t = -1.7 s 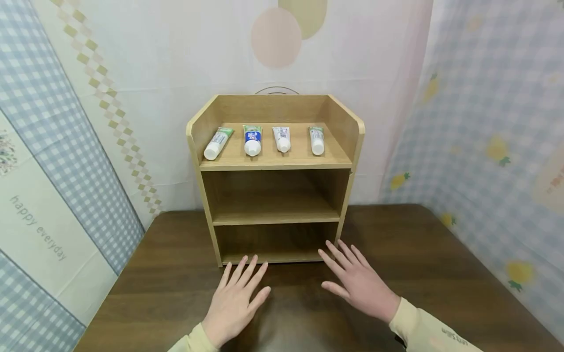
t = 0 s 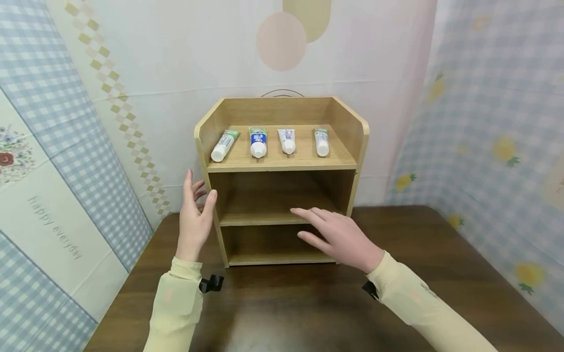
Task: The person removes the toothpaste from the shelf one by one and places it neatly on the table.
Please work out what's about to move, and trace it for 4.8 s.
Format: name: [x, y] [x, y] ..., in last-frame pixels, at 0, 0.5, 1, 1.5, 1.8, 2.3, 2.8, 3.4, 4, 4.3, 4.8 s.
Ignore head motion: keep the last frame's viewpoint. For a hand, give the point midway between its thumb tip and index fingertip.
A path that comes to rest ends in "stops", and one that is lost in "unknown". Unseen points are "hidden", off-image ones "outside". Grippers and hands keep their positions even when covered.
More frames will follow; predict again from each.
white toothpaste tube with green end: [225, 146] [225, 146] [225, 146] [225, 146] [224, 144] [222, 143] [222, 147] [225, 150] [230, 149] [234, 152] [236, 158]
left hand: [205, 180] [190, 154] [199, 140] [204, 142] stops
right hand: [297, 222] [271, 203] [240, 173] [229, 157] [224, 156] [217, 153] [218, 158] [222, 158] [228, 157] [235, 159] [241, 165]

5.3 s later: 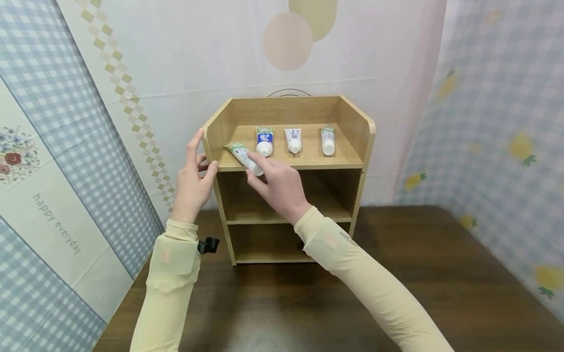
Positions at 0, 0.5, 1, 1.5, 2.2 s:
white toothpaste tube with green end: [245, 159] [261, 165] [282, 176] [333, 189] [379, 201]
right hand: [251, 163] [276, 173] [300, 190] [356, 204] [408, 221]

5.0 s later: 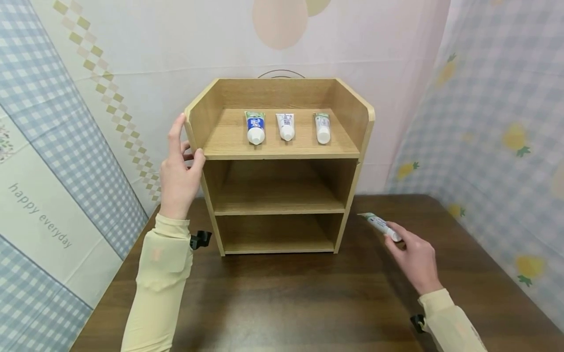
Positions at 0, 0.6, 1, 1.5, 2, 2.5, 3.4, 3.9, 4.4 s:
white toothpaste tube with green end: [381, 226] [374, 237] [369, 241] [364, 246] [364, 248] [364, 248] [364, 254] [364, 254] hidden
right hand: [389, 230] [380, 240] [377, 250] [369, 260] [368, 262] [368, 263] [343, 225] [318, 191] [292, 161]

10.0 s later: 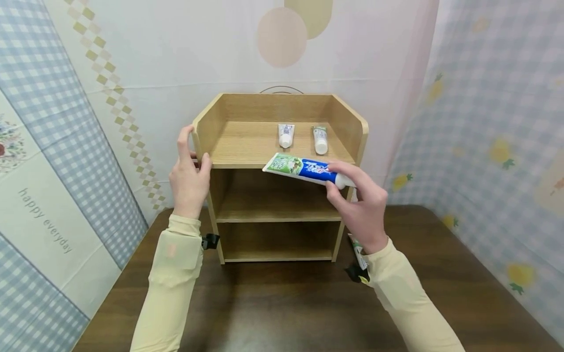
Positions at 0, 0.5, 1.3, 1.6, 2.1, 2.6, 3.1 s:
blue and green toothpaste tube: [309, 170] [344, 189] [378, 219] [387, 233] [399, 237] [406, 238] [410, 243]
right hand: [332, 175] [368, 194] [401, 219] [409, 232] [416, 236] [421, 238] [422, 241]

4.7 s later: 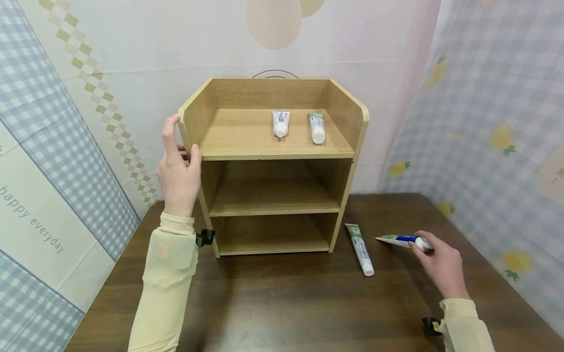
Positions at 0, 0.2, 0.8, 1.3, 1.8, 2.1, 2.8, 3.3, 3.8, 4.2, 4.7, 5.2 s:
blue and green toothpaste tube: [404, 241] [400, 242] [393, 249] [393, 250] [391, 252] [392, 252] [392, 253] [391, 256] [391, 256] [391, 256] hidden hidden
right hand: [415, 240] [412, 244] [403, 256] [403, 264] [404, 267] [404, 267] [403, 268] [396, 256] [378, 230] [354, 197] [312, 158] [289, 132]

